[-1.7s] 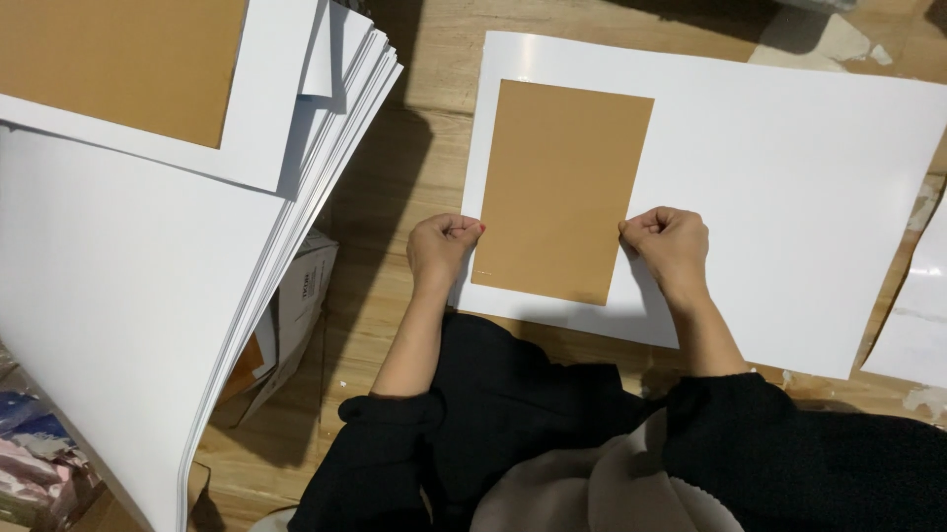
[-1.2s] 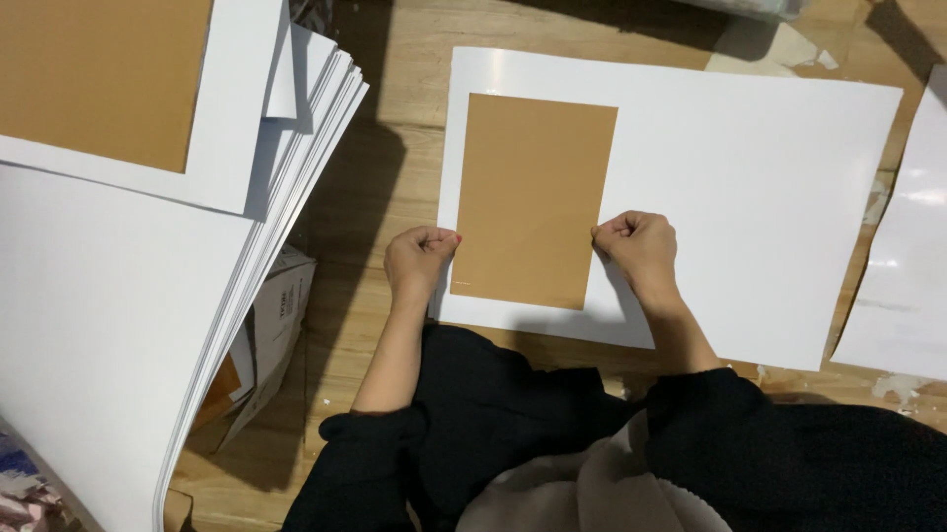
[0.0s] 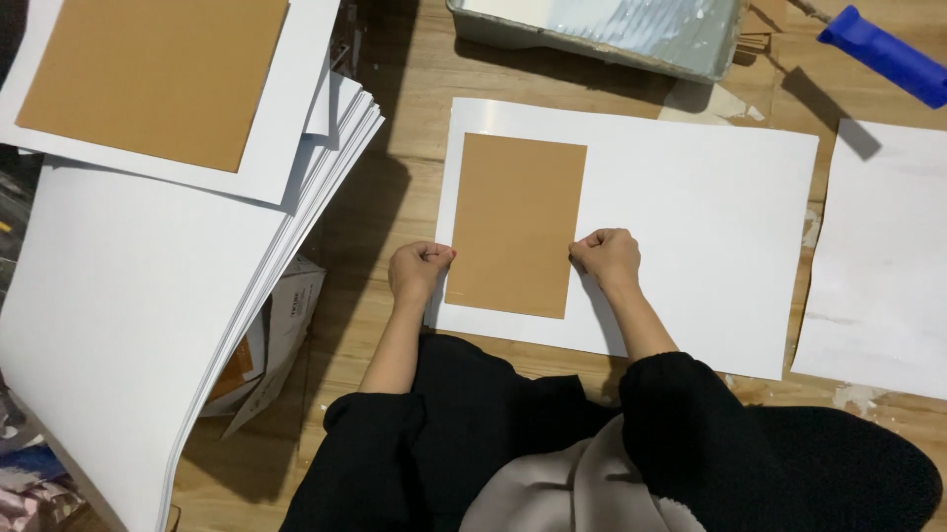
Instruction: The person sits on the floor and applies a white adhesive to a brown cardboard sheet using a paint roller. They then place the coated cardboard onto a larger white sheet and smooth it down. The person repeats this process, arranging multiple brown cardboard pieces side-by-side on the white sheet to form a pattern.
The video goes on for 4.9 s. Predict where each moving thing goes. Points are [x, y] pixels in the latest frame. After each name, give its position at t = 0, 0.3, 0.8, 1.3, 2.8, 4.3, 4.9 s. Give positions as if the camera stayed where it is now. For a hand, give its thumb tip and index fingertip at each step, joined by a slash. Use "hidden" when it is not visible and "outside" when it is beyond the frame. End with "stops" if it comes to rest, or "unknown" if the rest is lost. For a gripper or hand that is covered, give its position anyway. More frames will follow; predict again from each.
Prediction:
narrow brown cardboard strip: hidden hidden hidden hidden outside outside [609, 228]
left hand: [450, 257]/[447, 253] [448, 255]/[447, 252] [448, 255]/[441, 249] [511, 198]/[503, 153] [527, 288]/[512, 213] [521, 296]/[519, 218] [573, 294]/[579, 221]
right hand: [570, 248]/[582, 255] [574, 249]/[584, 255] [578, 250]/[583, 258] [523, 199]/[547, 158] [612, 227]/[617, 207] outside [614, 261]/[614, 262]

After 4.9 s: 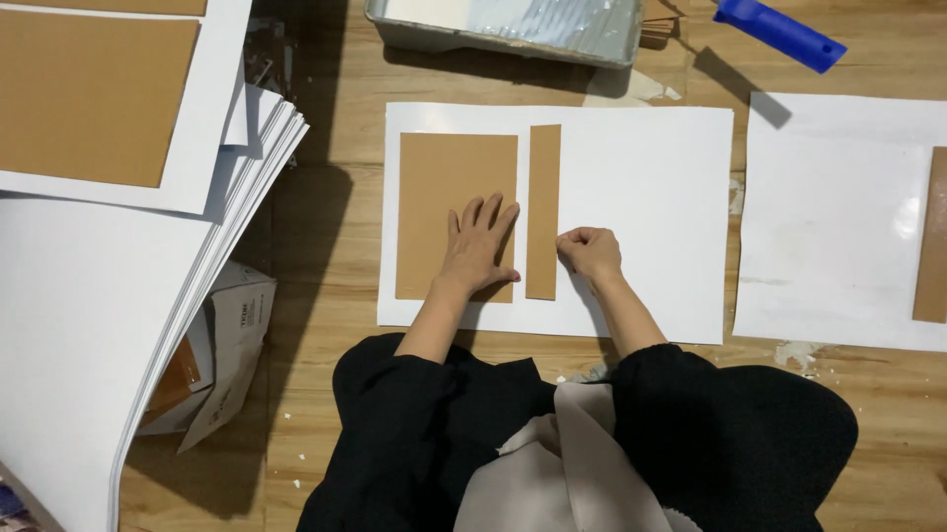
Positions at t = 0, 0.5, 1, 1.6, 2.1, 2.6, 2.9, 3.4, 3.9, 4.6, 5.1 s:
right hand: [559, 245]/[560, 246] [556, 252]/[554, 253] [551, 253]/[555, 222] stops

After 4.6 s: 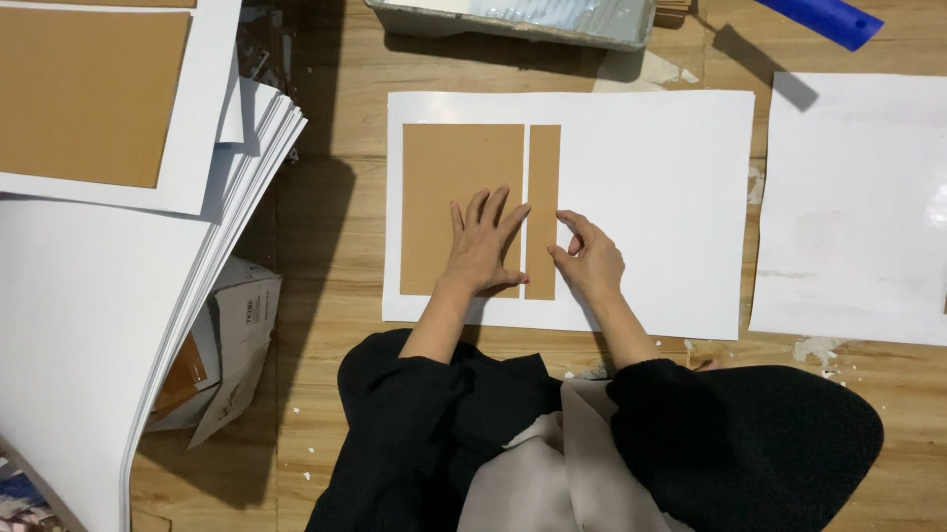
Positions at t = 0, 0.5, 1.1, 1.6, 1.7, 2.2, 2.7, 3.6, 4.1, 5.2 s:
narrow brown cardboard strip: outside outside outside outside outside outside outside outside [765, 193] [587, 203]
left hand: [526, 283]/[528, 208] [525, 282]/[528, 208] [526, 283]/[528, 208] [525, 284]/[528, 209] [526, 285]/[528, 209] [504, 274]/[515, 199] [504, 275]/[516, 201] [512, 269]/[521, 195] [527, 265]/[526, 194] [563, 270]/[563, 201]
right hand: [554, 251]/[560, 217] [554, 251]/[560, 217] [554, 251]/[560, 216] [554, 252]/[561, 218] [555, 250]/[561, 218] [551, 227]/[551, 183] [570, 203]/[576, 162] outside [758, 225]/[758, 226] [596, 248]/[605, 238]

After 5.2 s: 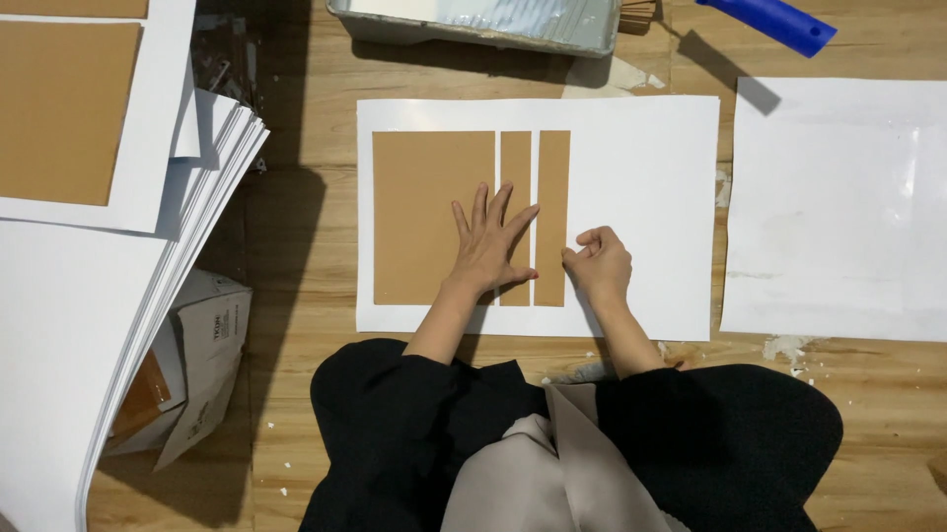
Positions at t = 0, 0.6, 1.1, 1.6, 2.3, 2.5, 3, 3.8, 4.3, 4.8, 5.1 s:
left hand: [537, 279]/[536, 210] [538, 280]/[536, 211] [537, 280]/[535, 211] [536, 280]/[535, 212] [538, 281]/[535, 211] [536, 267]/[518, 196] [510, 314]/[501, 264] [506, 307]/[501, 269] stops
right hand: [570, 255]/[579, 245] [562, 259]/[570, 231] [561, 259]/[567, 231] [560, 265]/[569, 229] [558, 269]/[567, 227] [563, 264]/[575, 227] [530, 317]/[536, 304] [526, 311]/[533, 305] stops

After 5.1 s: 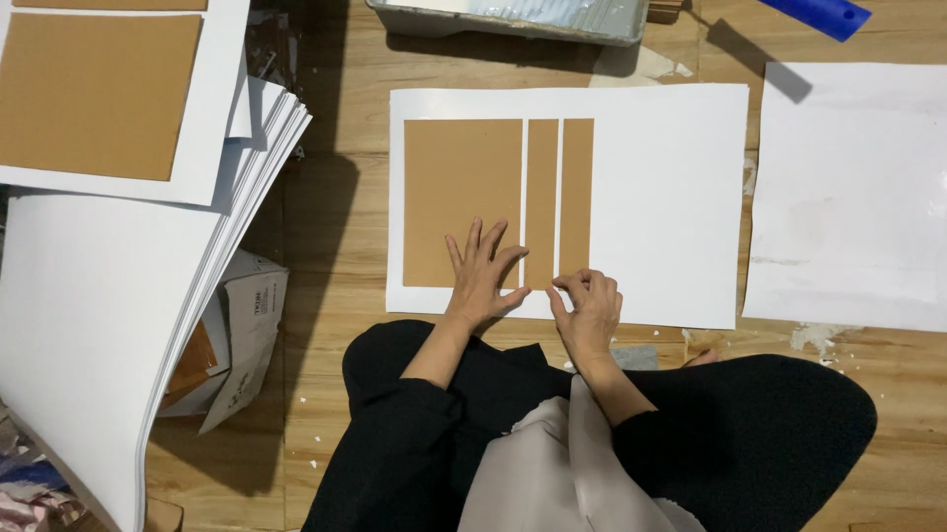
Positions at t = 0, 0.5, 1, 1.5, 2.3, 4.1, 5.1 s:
large brown cardboard sheet: hidden hidden hidden hidden hidden outside [851, 192]
left hand: [529, 290]/[526, 251] [561, 290]/[559, 246] [563, 288]/[561, 248] [561, 287]/[561, 248] [533, 264]/[525, 237] [611, 243]/[613, 232] [756, 271]/[781, 232]
right hand: [550, 293]/[557, 287] [580, 295]/[593, 273] [581, 291]/[593, 275] [581, 290]/[592, 276] [705, 299]/[716, 289] outside [891, 68]/[938, 35]

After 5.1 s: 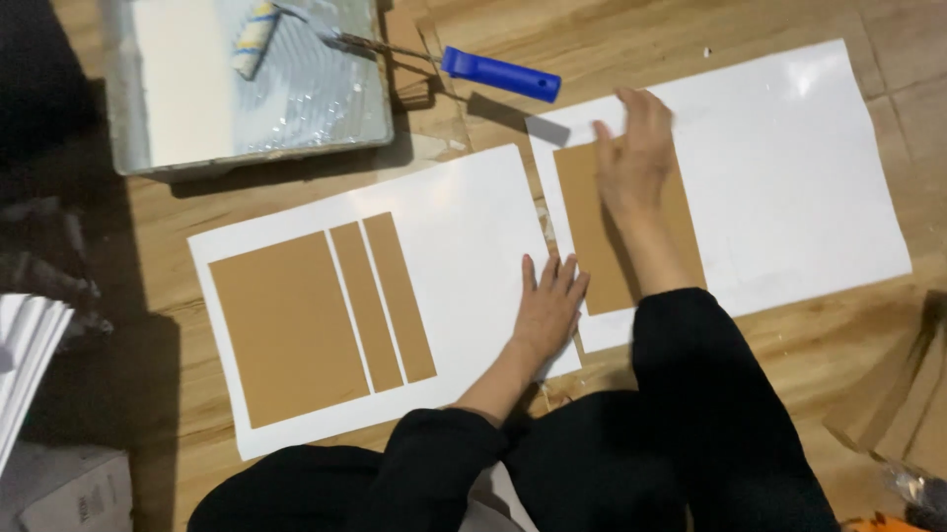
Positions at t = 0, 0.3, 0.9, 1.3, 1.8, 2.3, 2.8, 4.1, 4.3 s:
paint roller with blue handle: [407, 52] [392, 59] [406, 154] [711, 341] [697, 285] [732, 356] [766, 401] [709, 290] [699, 297]
left hand: [579, 315]/[587, 274] [575, 376]/[588, 343] [538, 412]/[552, 376] [576, 361]/[592, 330] [582, 353]/[593, 320] [590, 356]/[588, 327] stops
right hand: [598, 125]/[616, 94] [455, 109]/[442, 55] [493, 201]/[485, 148] [773, 442]/[766, 374] [725, 369]/[716, 323] [760, 443]/[755, 393] [814, 519]/[805, 452] [757, 372]/[742, 320] [741, 381]/[729, 327]

